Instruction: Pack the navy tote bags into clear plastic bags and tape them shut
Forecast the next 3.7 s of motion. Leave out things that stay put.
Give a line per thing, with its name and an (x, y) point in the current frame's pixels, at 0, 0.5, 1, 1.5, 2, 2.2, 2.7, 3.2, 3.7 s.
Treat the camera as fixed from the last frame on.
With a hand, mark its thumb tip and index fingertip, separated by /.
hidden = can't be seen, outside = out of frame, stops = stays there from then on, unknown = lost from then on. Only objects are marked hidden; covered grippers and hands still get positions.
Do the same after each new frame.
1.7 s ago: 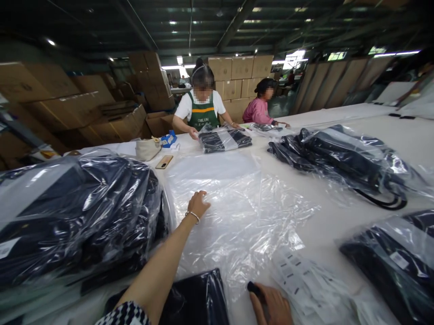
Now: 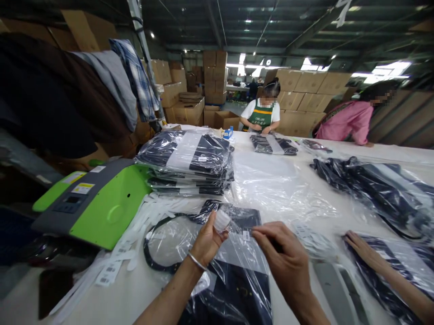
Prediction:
clear tape roll: (224, 223) (220, 227) (216, 237) (225, 241) (234, 244) (233, 236) (246, 261) outside outside
black tape dispenser spool: hidden hidden hidden hidden hidden (245, 256) (262, 266) outside outside
spare clear tape roll: (218, 219) (213, 226) (208, 240) (146, 198) hidden hidden hidden hidden hidden
left hand: (215, 211)/(222, 216) (209, 215)/(219, 224) (210, 223)/(216, 236) (149, 196)/(146, 196) (167, 211)/(161, 203) (214, 241)/(214, 226) (248, 274)/(240, 244) outside outside
right hand: (255, 232)/(253, 232) (223, 233)/(220, 230) (216, 245)/(219, 249) unknown

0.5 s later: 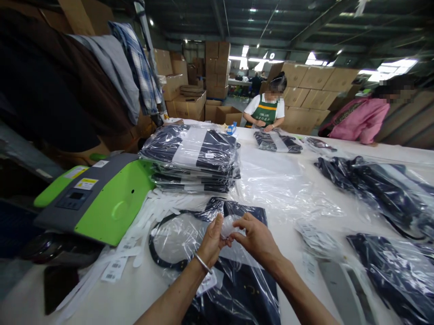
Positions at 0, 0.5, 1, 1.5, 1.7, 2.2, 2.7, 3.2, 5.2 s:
clear tape roll: (231, 227) (226, 236) (235, 240) (244, 243) (244, 235) (256, 260) outside outside hidden
black tape dispenser spool: hidden hidden hidden hidden (256, 256) (273, 266) outside outside hidden
spare clear tape roll: (224, 226) (218, 239) (151, 194) hidden hidden hidden hidden hidden hidden
left hand: (220, 214)/(229, 223) (221, 222)/(226, 234) (154, 192)/(150, 192) (173, 208)/(167, 199) (224, 239)/(223, 224) (258, 273)/(250, 243) outside outside unknown
right hand: (234, 232)/(231, 229) (226, 244)/(229, 248) unknown

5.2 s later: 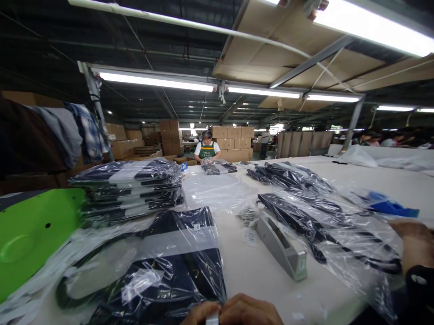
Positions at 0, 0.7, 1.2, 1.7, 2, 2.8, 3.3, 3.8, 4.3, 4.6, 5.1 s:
clear tape roll: hidden hidden (214, 318) (211, 320) outside (210, 319) (214, 321) outside (218, 317) outside (213, 309)
black tape dispenser spool: hidden hidden outside outside outside outside outside outside outside outside (213, 315)

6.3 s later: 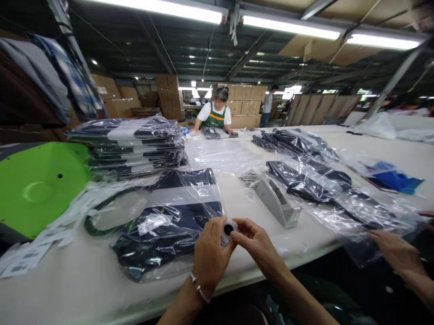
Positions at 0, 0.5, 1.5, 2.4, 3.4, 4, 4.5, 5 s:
clear tape roll: (229, 230) (239, 224) (231, 230) (268, 200) (281, 190) stops
black tape dispenser spool: (229, 229) (237, 223) (231, 230) (265, 201) (279, 191) (280, 190) hidden hidden
left hand: (234, 235)/(229, 219) (246, 234)/(239, 214) (231, 228)/(241, 227) (242, 240)/(246, 216) (258, 261)/(264, 256) stops
right hand: (232, 233)/(231, 221) (253, 229)/(245, 218) (250, 225)/(242, 225) (267, 201)/(268, 188) (280, 192)/(281, 183) (279, 193)/(279, 184) (285, 189)/(279, 183) (286, 190)/(275, 181)

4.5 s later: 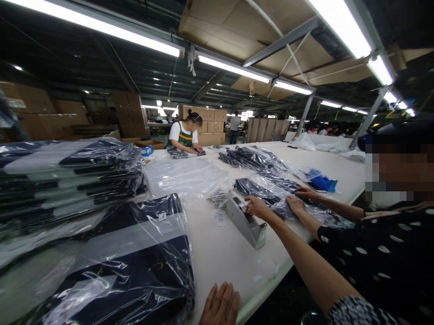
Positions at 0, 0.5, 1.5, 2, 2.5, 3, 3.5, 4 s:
right hand: (249, 206)/(244, 201) (250, 208)/(241, 199) (246, 209)/(238, 205) (251, 213)/(240, 207) (248, 208)/(245, 208) (252, 213)/(243, 209) (246, 209)/(243, 209) (248, 208)/(247, 211)

